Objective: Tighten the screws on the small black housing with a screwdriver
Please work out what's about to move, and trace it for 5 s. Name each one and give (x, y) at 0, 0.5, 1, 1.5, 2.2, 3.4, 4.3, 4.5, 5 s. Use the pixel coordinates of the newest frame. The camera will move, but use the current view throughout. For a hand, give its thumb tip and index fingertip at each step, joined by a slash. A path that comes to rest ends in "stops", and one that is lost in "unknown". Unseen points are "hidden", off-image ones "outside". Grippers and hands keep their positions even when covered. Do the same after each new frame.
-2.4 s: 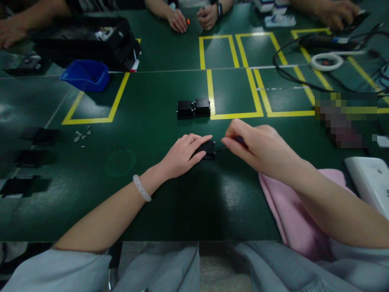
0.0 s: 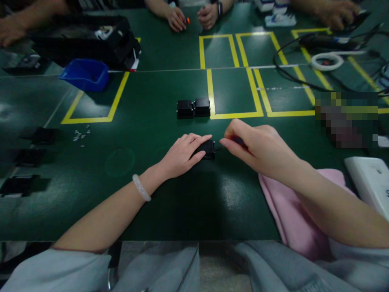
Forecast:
right hand: (223, 141)/(228, 142) (227, 139)/(227, 138) (228, 140)/(225, 136) (228, 139)/(226, 137) (220, 136)/(223, 139) (225, 135)/(223, 133) stops

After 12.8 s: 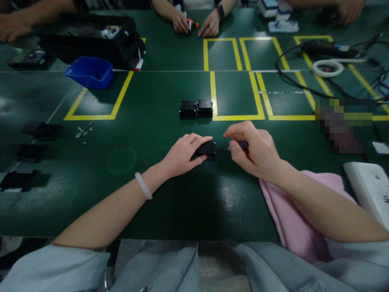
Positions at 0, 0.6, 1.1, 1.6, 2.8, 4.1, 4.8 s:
right hand: (232, 142)/(224, 138) (230, 140)/(224, 136) (228, 140)/(225, 139) (229, 140)/(224, 136) (224, 143)/(225, 140) (229, 140)/(224, 135) (228, 141)/(224, 138)

